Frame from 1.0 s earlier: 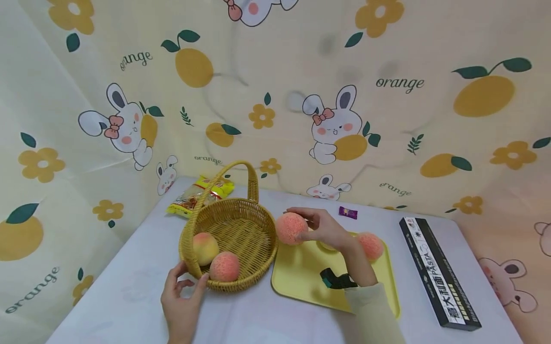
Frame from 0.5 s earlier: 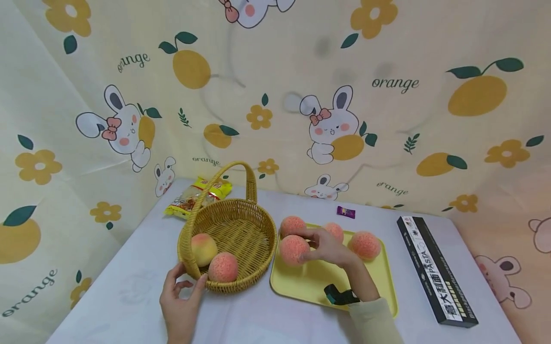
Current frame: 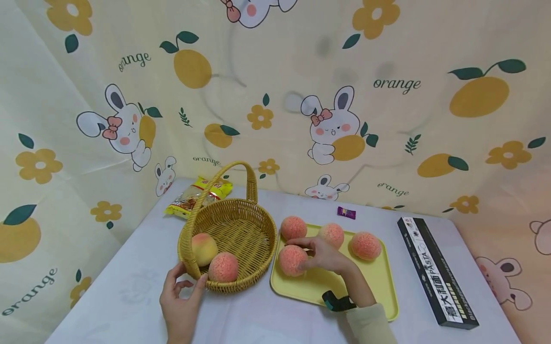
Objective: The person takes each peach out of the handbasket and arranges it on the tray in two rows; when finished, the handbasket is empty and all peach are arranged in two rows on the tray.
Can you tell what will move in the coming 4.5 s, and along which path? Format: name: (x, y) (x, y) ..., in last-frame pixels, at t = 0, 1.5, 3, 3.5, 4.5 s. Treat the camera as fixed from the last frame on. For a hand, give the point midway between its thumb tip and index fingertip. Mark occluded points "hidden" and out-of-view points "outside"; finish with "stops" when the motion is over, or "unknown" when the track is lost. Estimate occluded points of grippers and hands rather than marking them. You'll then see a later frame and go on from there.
right hand: (296, 255) (296, 254) (226, 251) (225, 257) (226, 267)

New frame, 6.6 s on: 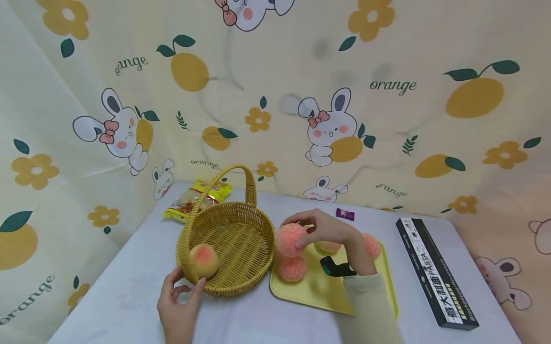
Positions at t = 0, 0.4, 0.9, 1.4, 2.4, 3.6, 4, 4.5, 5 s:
pink peach: (292, 240) (321, 248) (330, 266) (331, 270) (330, 271) hidden (329, 271) stops
right hand: (293, 235) (324, 243) (333, 259) (334, 264) (335, 262) (263, 237) (225, 246) (210, 248) (208, 253)

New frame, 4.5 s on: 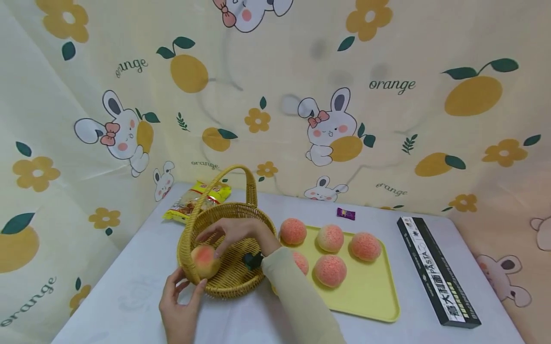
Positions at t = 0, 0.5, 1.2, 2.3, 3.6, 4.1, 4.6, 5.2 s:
yellow peach with red blush: (204, 262) (204, 261) (204, 261) (204, 260) (209, 230) (233, 223) (258, 220) (293, 222)
right hand: (211, 249) (209, 254) (208, 256) (208, 257) (214, 226) (237, 218) (263, 215) (300, 217)

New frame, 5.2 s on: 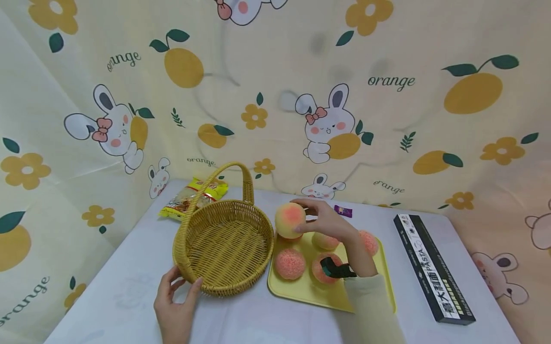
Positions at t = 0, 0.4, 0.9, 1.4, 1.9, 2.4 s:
yellow peach with red blush: (290, 221) (322, 228) (353, 250) (366, 274) (364, 278) (363, 278)
right hand: (297, 215) (328, 224) (360, 246) (372, 268) stops

